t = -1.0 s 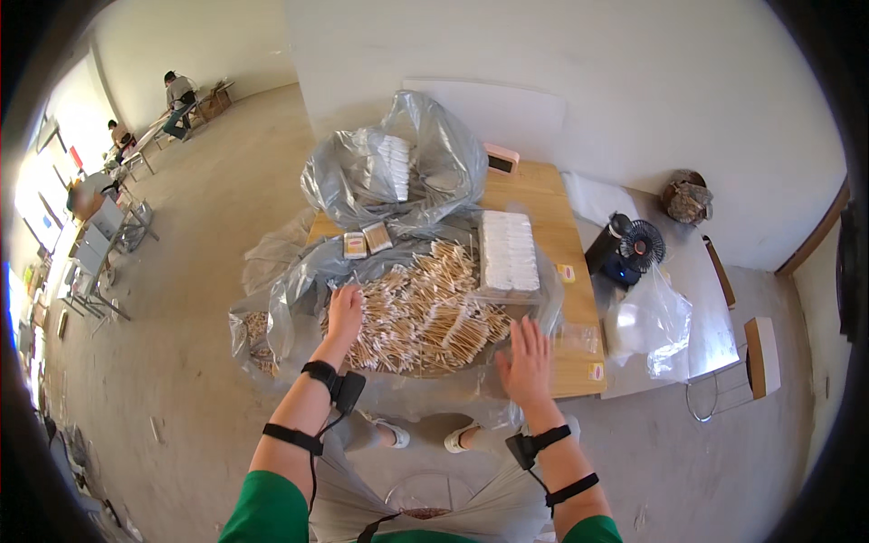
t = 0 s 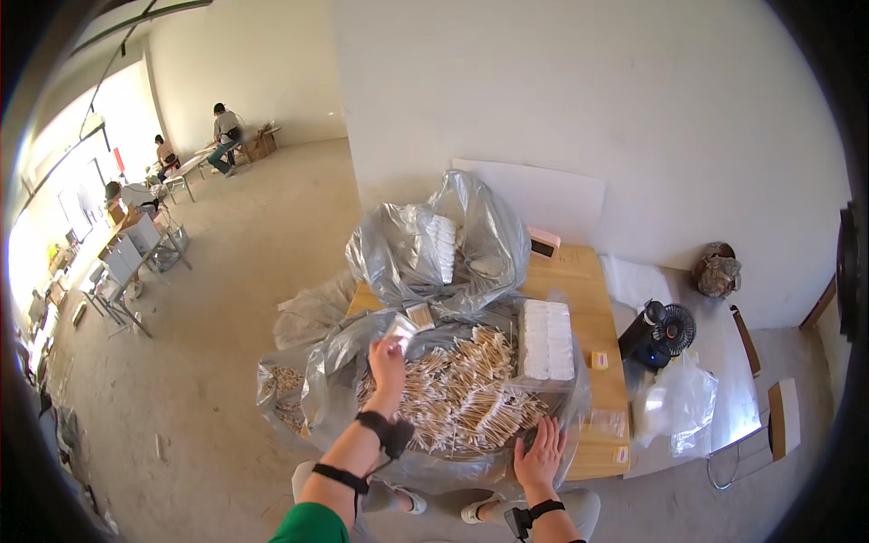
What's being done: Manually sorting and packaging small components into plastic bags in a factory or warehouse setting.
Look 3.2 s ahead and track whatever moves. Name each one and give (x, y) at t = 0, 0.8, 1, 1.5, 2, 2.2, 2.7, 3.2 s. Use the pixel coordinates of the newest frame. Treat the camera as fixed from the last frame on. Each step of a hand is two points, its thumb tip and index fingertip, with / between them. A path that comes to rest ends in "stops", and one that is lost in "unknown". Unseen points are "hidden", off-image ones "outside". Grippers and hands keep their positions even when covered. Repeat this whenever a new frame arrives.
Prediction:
small clear packet of cotton swabs: (399, 333) (475, 461) (474, 468) (464, 472) (461, 471) (457, 469) (463, 465) (464, 456)
left hand: (396, 343)/(396, 338) (463, 468)/(467, 463) (464, 470)/(465, 466) (461, 474)/(466, 481) (466, 487)/(463, 486) (462, 487)/(459, 487) (462, 485)/(452, 479) (458, 461)/(449, 455)
right hand: (519, 441)/(541, 419) (501, 455)/(502, 450) (499, 464)/(500, 461) (473, 493)/(466, 481) (475, 493)/(471, 481) (476, 488)/(474, 480) (487, 470)/(487, 463) (490, 453)/(492, 436)

